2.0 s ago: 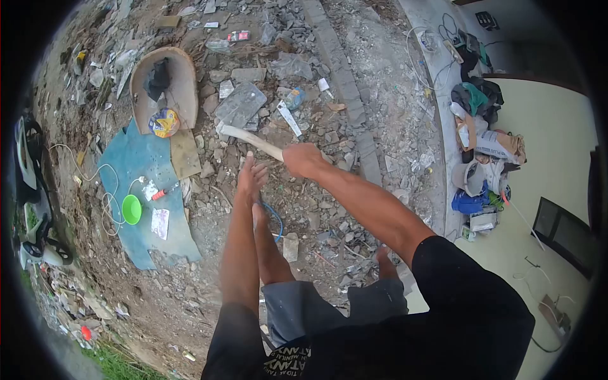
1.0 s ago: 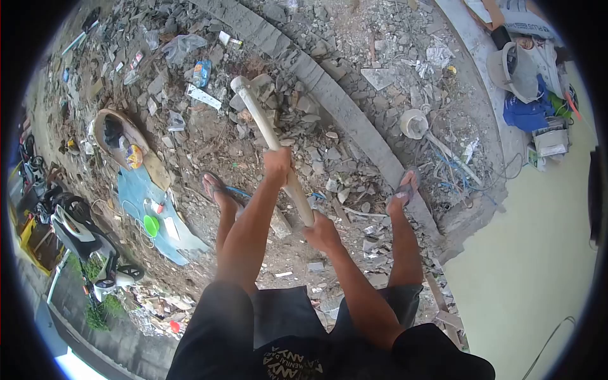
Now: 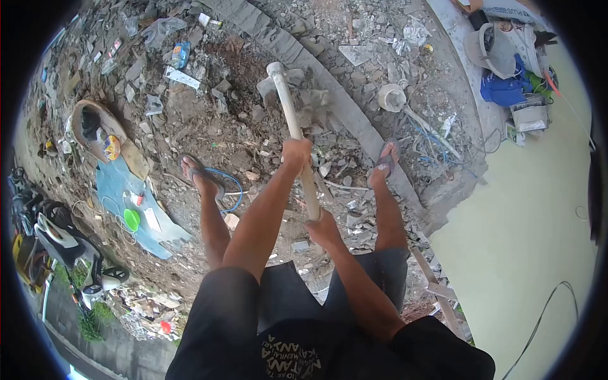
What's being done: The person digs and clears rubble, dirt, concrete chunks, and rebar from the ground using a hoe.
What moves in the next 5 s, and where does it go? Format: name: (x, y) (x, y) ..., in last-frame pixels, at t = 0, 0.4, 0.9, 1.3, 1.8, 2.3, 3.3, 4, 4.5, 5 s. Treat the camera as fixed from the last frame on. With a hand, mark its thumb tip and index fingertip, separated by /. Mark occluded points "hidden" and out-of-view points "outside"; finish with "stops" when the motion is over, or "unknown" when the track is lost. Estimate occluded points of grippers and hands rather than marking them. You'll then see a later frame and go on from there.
wooden-handled hoe: (292, 119) (263, 183) (277, 141) (262, 193) (317, 152) (291, 144) (273, 221) (302, 182) (294, 238) (314, 178)
left hand: (308, 141)/(306, 147) (296, 217)/(294, 221) (299, 161)/(297, 165) (295, 223)/(293, 226) (326, 181)/(326, 186) (306, 164)/(303, 168) (277, 234)/(274, 237) (306, 181)/(304, 182) (294, 261)/(292, 262) (318, 169)/(314, 167)
right hand: (306, 221)/(310, 216) (312, 285)/(317, 276) (316, 235)/(318, 226) (318, 287)/(322, 280) (331, 254)/(332, 251) (290, 235)/(294, 238) (273, 292)/(276, 287) (317, 231)/(318, 225) (283, 302)/(286, 298) (325, 229)/(325, 222)

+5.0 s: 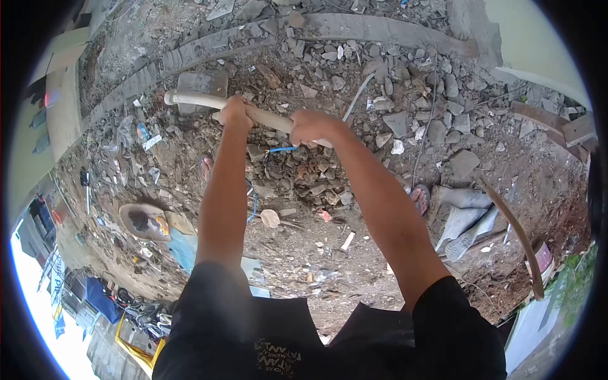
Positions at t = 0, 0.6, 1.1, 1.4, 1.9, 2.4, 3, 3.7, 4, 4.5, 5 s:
wooden-handled hoe: (219, 103) (332, 122) (274, 101) (313, 151) (306, 85) (339, 175) (408, 78) (334, 166) (384, 69) (336, 176) (406, 93)
left hand: (240, 95)/(239, 98) (349, 163)/(338, 161) (313, 113)/(311, 122) (337, 190)/(335, 197) (344, 132)/(341, 137) (352, 225)/(346, 229) (407, 114)/(403, 118) (345, 233)/(339, 232) (394, 114)/(380, 109) (352, 234)/(345, 233) (397, 125)/(385, 118)
right hand: (297, 143)/(298, 137) (346, 261)/(347, 255) (355, 201)/(358, 188) (341, 271)/(349, 262) (343, 219)/(347, 202) (327, 298)/(331, 291) (371, 190)/(372, 185) (314, 298)/(320, 291) (353, 177)/(355, 178) (320, 286)/(325, 282) (345, 186)/(345, 186)

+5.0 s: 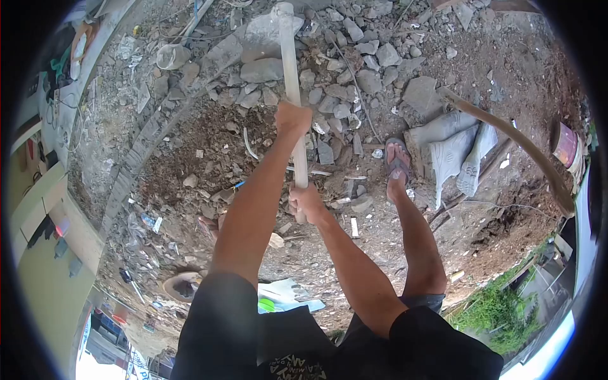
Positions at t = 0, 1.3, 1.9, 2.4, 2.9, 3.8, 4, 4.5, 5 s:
wooden-handled hoe: (292, 76) (286, 204) (164, 184) (220, 117) (212, 196) (281, 230) (230, 203) (246, 188) (264, 208)
left hand: (301, 111)/(291, 110) (318, 244)/(317, 249) (189, 176)/(191, 179) (254, 114)/(254, 116) (249, 192)/(247, 199) (313, 270)/(311, 270) (272, 221)/(272, 227) (278, 205)/(277, 211) (287, 234)/(283, 237)
right hand: (289, 192)/(290, 191) (318, 319)/(326, 317) (260, 196)/(259, 190) (313, 156)/(312, 147) (313, 217)/(310, 210) (333, 322)/(338, 314) (319, 270)/(321, 263) (314, 267)/(316, 261) (332, 210)/(336, 212)

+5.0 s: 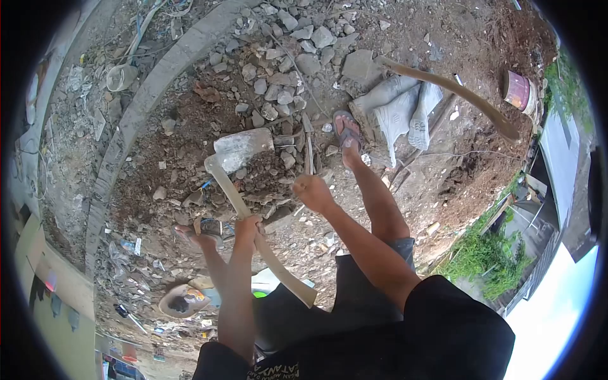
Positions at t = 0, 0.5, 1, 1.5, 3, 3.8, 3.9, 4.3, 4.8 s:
wooden-handled hoe: (234, 198) (240, 183) (237, 183) (237, 180) (234, 180) (246, 220) (229, 201) (216, 116) (266, 225)
long thin bent rebar: (300, 76) (283, 76) (366, 67) (397, 141) (472, 139) (286, 13) stops
left hand: (260, 216)/(257, 220) (257, 198)/(252, 200) (253, 193)/(247, 196) (251, 192)/(246, 196) (249, 193)/(243, 197) (280, 239)/(279, 243) (268, 221)/(267, 224) (239, 121)/(240, 125) (291, 241)/(292, 243)
right hand: (295, 185)/(299, 186) (306, 106)/(310, 101) (378, 85)/(380, 93) (465, 218)/(466, 223) (548, 149)/(549, 151) (313, 295)/(318, 284) (304, 279)/(309, 268) (274, 179)/(276, 170) (318, 294)/(322, 286)

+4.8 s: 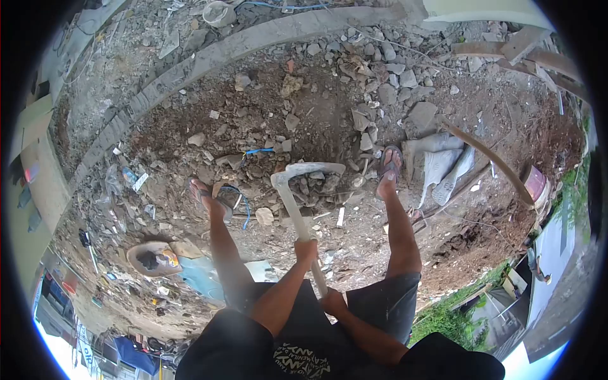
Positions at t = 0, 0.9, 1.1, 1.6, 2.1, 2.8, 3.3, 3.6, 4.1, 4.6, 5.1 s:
wooden-handled hoe: (295, 215) (254, 184) (267, 219) (251, 209) (270, 224) (262, 231) (286, 256) (319, 275) (363, 221) (363, 247) (357, 293)
left hand: (314, 239)/(312, 241) (274, 199)/(274, 204) (288, 234)/(290, 239) (270, 223)/(270, 224) (264, 224)/(261, 226) (267, 217)/(262, 222) (290, 247)/(290, 250) (327, 279)/(326, 279) (363, 241)/(358, 226) (351, 250)/(343, 242) (354, 309)/(353, 309)
right hand: (320, 298)/(324, 292) (298, 268)/(302, 263) (314, 299)/(319, 296) (278, 294)/(283, 293) (280, 294)/(280, 291) (278, 300)/(283, 291) (312, 301)/(313, 295) (338, 322)/(340, 319) (316, 265)/(316, 262) (339, 283)/(339, 283) (334, 340)/(335, 337)

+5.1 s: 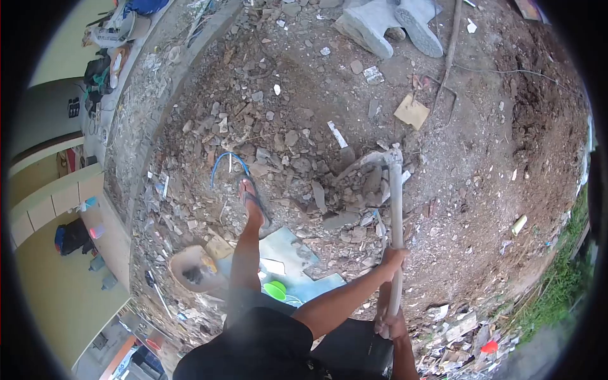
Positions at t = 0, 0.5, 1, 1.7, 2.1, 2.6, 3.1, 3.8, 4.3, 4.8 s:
wooden-handled hoe: (396, 214) (235, 53) (279, 97) (393, 230) (241, 127) (245, 155) (375, 242) (218, 80) (252, 136) (381, 253)
left hand: (410, 250)/(406, 251) (250, 62)/(241, 63) (294, 126)/(288, 127) (415, 264)/(412, 268) (264, 145)/(262, 148) (270, 171)/(266, 174) (402, 274)/(399, 276) (237, 91)/(225, 90) (274, 165)/(261, 160) (401, 283)/(397, 281)
right hand: (382, 317)/(385, 312) (232, 99)/(233, 96) (276, 153)/(277, 155) (405, 325)/(407, 324) (274, 220)/(278, 215) (261, 205)/(262, 207) (392, 320)/(392, 320) (220, 116)/(220, 115) (259, 190)/(260, 192) (386, 337)/(386, 336)

